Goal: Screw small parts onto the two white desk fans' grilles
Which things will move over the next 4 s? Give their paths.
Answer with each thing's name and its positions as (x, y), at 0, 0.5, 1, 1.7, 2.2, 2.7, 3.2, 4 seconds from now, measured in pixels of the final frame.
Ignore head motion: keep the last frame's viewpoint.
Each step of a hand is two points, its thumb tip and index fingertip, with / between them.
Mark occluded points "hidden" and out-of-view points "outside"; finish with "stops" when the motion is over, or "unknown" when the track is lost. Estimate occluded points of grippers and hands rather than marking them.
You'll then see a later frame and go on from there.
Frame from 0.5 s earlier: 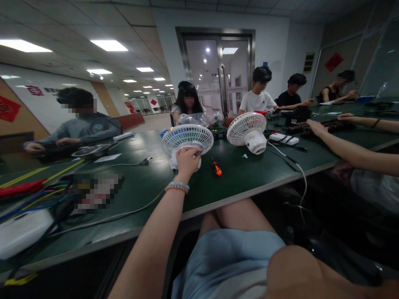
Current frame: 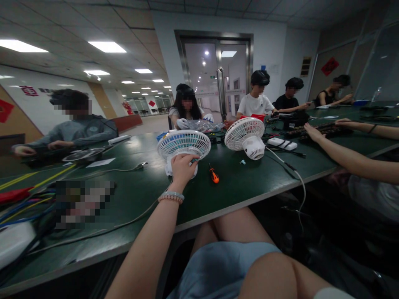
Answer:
orange and black screwdriver: (213, 174) (213, 174) (214, 176) (227, 167) (229, 155) (231, 150) (229, 152) (224, 153)

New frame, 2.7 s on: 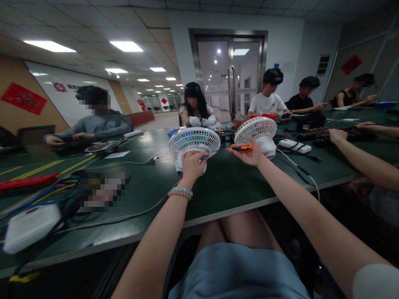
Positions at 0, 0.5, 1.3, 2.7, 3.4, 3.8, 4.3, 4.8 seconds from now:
orange and black screwdriver: (241, 149) (239, 151) (234, 151) (231, 144) stops
right hand: (248, 137)/(233, 145) (245, 137)/(231, 147) (241, 138)/(227, 149) (241, 140)/(234, 137) (242, 140)/(236, 138) (242, 141)/(239, 137) stops

